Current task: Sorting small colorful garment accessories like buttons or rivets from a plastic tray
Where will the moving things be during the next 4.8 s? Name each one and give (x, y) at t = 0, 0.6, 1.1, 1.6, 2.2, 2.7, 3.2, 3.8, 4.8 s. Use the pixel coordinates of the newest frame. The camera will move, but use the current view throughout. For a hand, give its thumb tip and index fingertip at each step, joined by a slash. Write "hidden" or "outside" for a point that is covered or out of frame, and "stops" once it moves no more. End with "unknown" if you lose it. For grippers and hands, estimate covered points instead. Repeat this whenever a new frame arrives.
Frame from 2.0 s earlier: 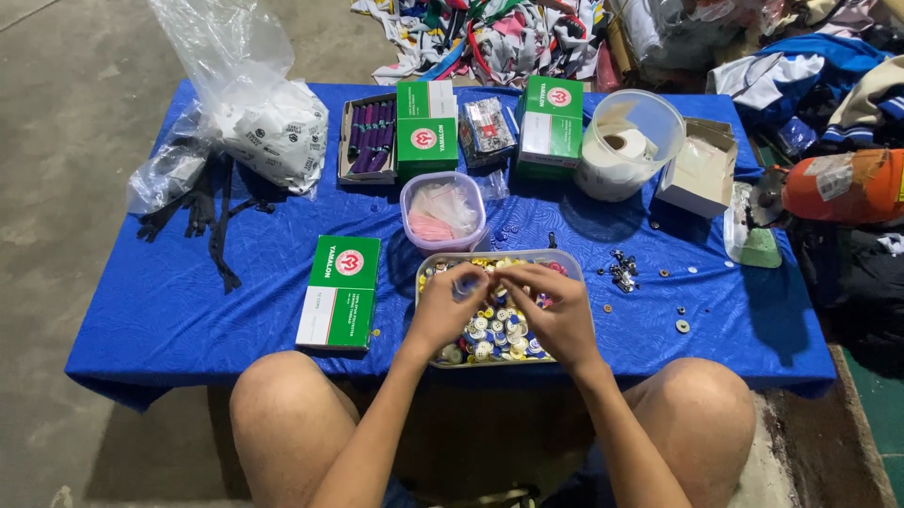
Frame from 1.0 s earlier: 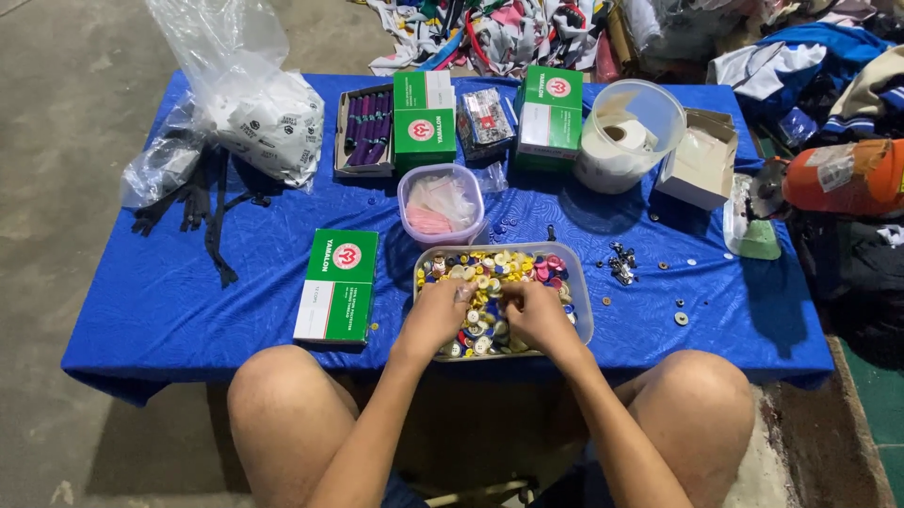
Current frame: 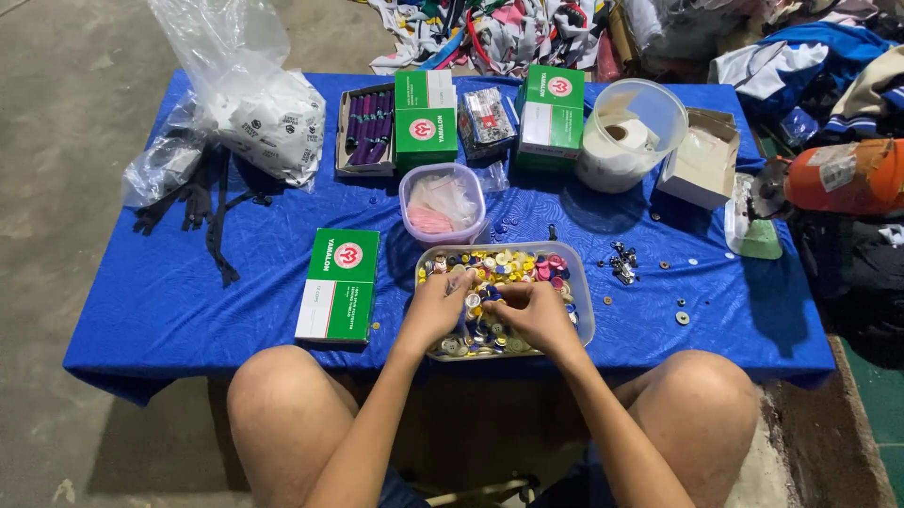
left hand: (472, 276)/(475, 298) (472, 271)/(480, 275) (488, 286)/(486, 271) (492, 292)/(489, 273) (488, 281)/(489, 269) (491, 293)/(495, 273) (488, 292)/(492, 274) (489, 294)/(493, 277) (483, 281)/(490, 269)
right hand: (481, 309)/(486, 294) (486, 295)/(487, 281) (494, 281)/(486, 274) (489, 285)/(486, 278) (509, 283)/(497, 275) (497, 292)/(486, 273) (496, 286)/(486, 270) (497, 290)/(492, 268) (498, 280)/(499, 263)

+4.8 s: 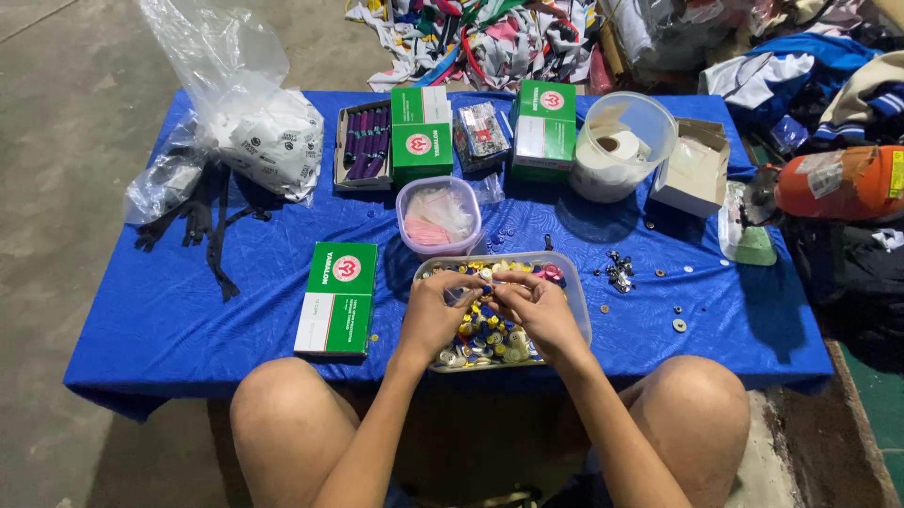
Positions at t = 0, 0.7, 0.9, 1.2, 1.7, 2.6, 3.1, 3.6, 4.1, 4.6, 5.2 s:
small clear zip bag of blue buttons: (456, 296) (451, 294) (452, 294) (452, 295) (454, 296) (469, 303) (456, 294) (472, 298) (474, 298) (454, 292) (472, 335)
left hand: (479, 291)/(486, 280) (474, 287)/(479, 278) (476, 290)/(479, 281) (476, 292)/(480, 282) (474, 294)/(476, 288) (492, 305)/(498, 292) (485, 289)/(486, 277) (496, 303)/(493, 292) (493, 312)/(497, 282) (473, 292)/(467, 285) (472, 344)/(473, 330)
right hand: (494, 290)/(495, 274) (500, 294)/(493, 275) (502, 300)/(493, 274) (495, 299)/(494, 275) (501, 295)/(495, 273) (501, 307)/(499, 265) (485, 288)/(479, 279) (495, 281)/(487, 271) (494, 288)/(493, 287) (485, 318)/(483, 314) (493, 335)/(487, 328)

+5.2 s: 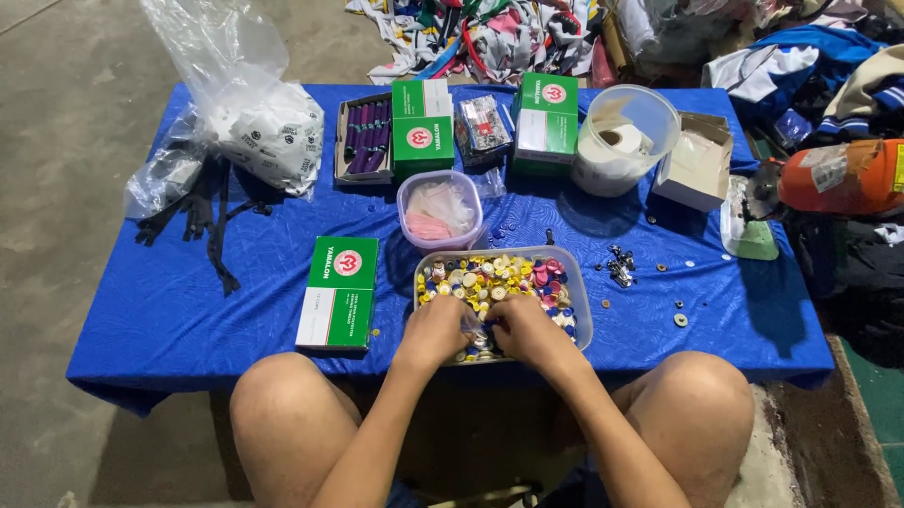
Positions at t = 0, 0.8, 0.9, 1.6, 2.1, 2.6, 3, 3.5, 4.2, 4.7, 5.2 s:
small clear zip bag of blue buttons: (473, 329) (469, 301) (471, 299) (469, 296) (466, 295) (473, 301) (465, 290) (471, 324) (460, 300) stops
left hand: (473, 338)/(474, 324) (485, 302)/(489, 291) (488, 300)/(491, 290) (489, 298)/(488, 291) (491, 303)/(476, 278) (492, 309)/(485, 295) (489, 286)/(487, 281) (471, 344)/(475, 321) (464, 307)/(469, 298) (465, 302)/(469, 289) (462, 304)/(463, 294)
right hand: (494, 328)/(488, 322) (495, 304)/(486, 291) (498, 302)/(487, 287) (491, 297)/(484, 286) (491, 301)/(483, 284) (487, 303)/(471, 287) (507, 281)/(501, 274) (510, 328)/(506, 318) (480, 340)/(466, 329) (462, 351)/(456, 338) (465, 329)/(459, 322)

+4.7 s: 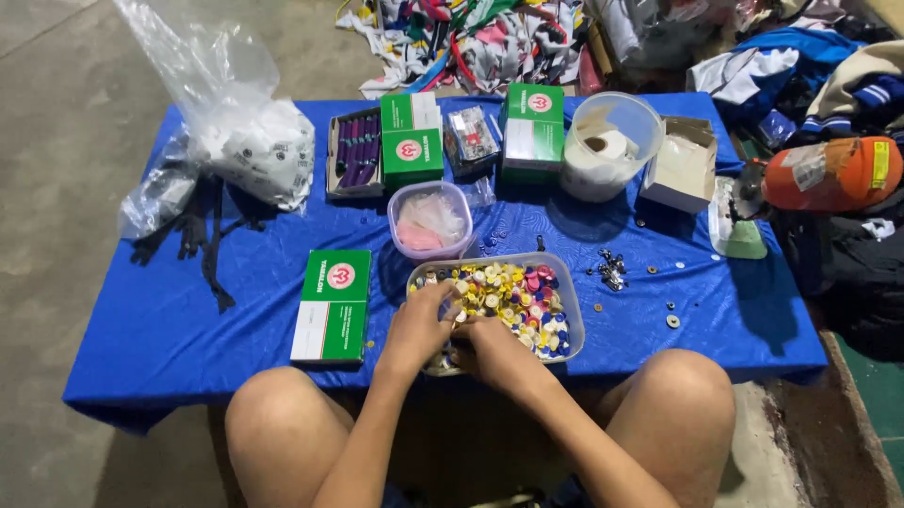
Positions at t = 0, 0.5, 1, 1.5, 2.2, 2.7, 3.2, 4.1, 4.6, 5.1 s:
small clear zip bag of blue buttons: (449, 306) (447, 309) (455, 300) (464, 322) stops
left hand: (457, 309)/(461, 297) (454, 312)/(455, 302) (484, 294)/(483, 291) (467, 274)/(478, 281) (475, 271)/(485, 278) (468, 271)/(478, 275) (464, 271)/(471, 274) (469, 270)/(484, 279) stops
right hand: (456, 359)/(449, 346) (457, 336)/(452, 329) (479, 302)/(477, 290) (485, 296)/(476, 281) (500, 287)/(495, 270) (499, 290)/(487, 271) (488, 294)/(471, 277) (493, 301)/(482, 282) (505, 281)/(502, 278) (482, 300)/(475, 295)

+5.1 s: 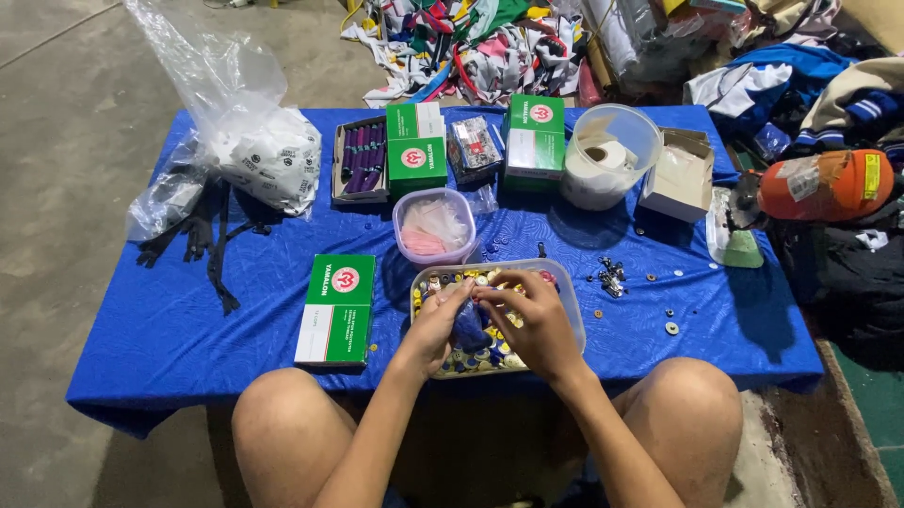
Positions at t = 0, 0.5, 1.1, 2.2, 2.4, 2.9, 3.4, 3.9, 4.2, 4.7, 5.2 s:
small clear zip bag of blue buttons: (469, 323) (462, 301) (461, 305) (490, 320) (490, 318) (477, 306) (487, 307) (496, 239) (485, 250) stops
left hand: (472, 277)/(482, 285) (472, 271)/(482, 273) (496, 293)/(489, 298) (508, 331)/(503, 335) (513, 329)/(496, 334) (498, 317)/(501, 302) (520, 323)/(513, 296) (474, 289)/(451, 266) (474, 287)/(463, 280) (472, 289)/(466, 286) (449, 233)/(444, 231)
right hand: (486, 302)/(479, 298) (509, 289)/(479, 295) (527, 275)/(524, 294) (525, 279)/(472, 275) (530, 285)/(472, 263) (481, 310)/(481, 278) (498, 292)/(504, 288) (503, 221)/(515, 227) (496, 249)/(505, 248) (507, 243)/(515, 250) (514, 351)/(528, 351)

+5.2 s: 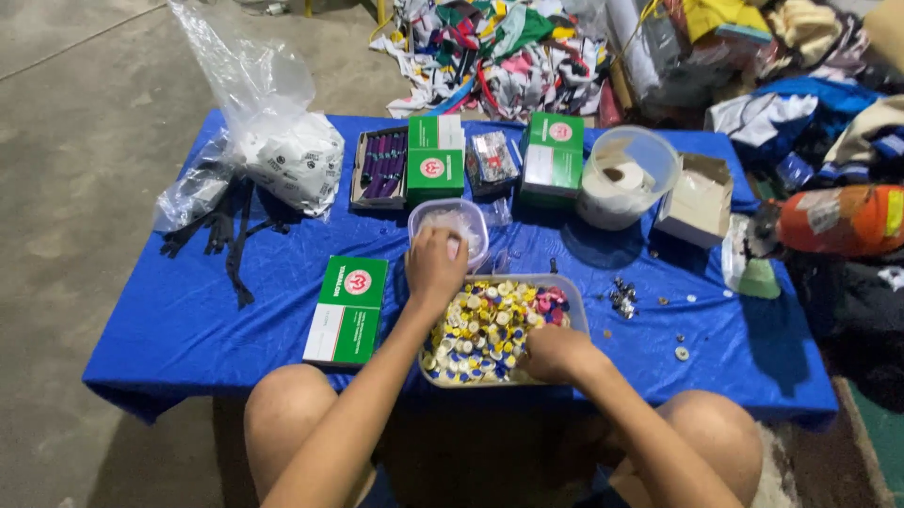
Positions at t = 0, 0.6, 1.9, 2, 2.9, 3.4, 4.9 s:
small empty clear zip bag: hidden (475, 233) (488, 258) (490, 253) (500, 262) (521, 266) (501, 275)
left hand: (463, 243)/(459, 241) (480, 210)/(475, 214) (492, 241)/(502, 238) (490, 241)/(503, 233) (512, 257)/(505, 260) (527, 273)/(520, 252) (515, 257)/(511, 251)
right hand: (521, 366)/(535, 367) (505, 284)/(507, 300) (493, 289)/(503, 281) (497, 284)/(500, 279) (526, 272)/(529, 250) (539, 266)/(546, 267) (514, 279)/(520, 293)

